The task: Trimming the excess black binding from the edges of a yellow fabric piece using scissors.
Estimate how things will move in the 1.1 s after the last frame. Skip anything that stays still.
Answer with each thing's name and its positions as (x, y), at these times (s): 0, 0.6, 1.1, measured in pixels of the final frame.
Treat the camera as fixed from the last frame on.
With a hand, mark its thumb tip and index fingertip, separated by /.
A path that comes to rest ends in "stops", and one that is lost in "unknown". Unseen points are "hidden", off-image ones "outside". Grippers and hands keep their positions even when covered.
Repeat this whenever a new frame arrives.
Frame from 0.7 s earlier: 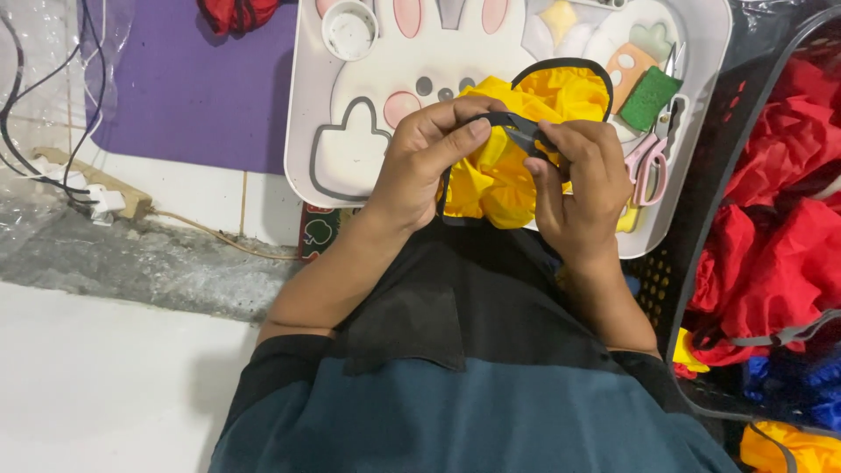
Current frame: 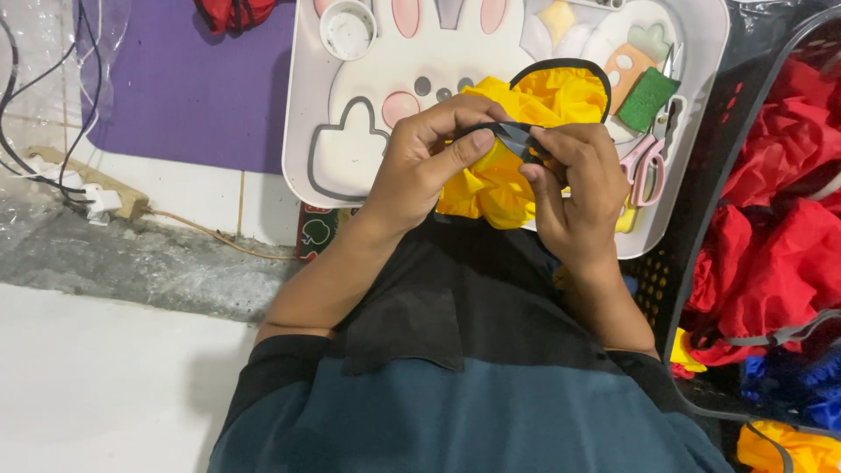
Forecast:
left hand: (486, 132)/(504, 130) (484, 135)/(502, 132) (501, 147)/(514, 131)
right hand: (532, 158)/(537, 126) (543, 159)/(551, 129) (534, 152)/(577, 137)

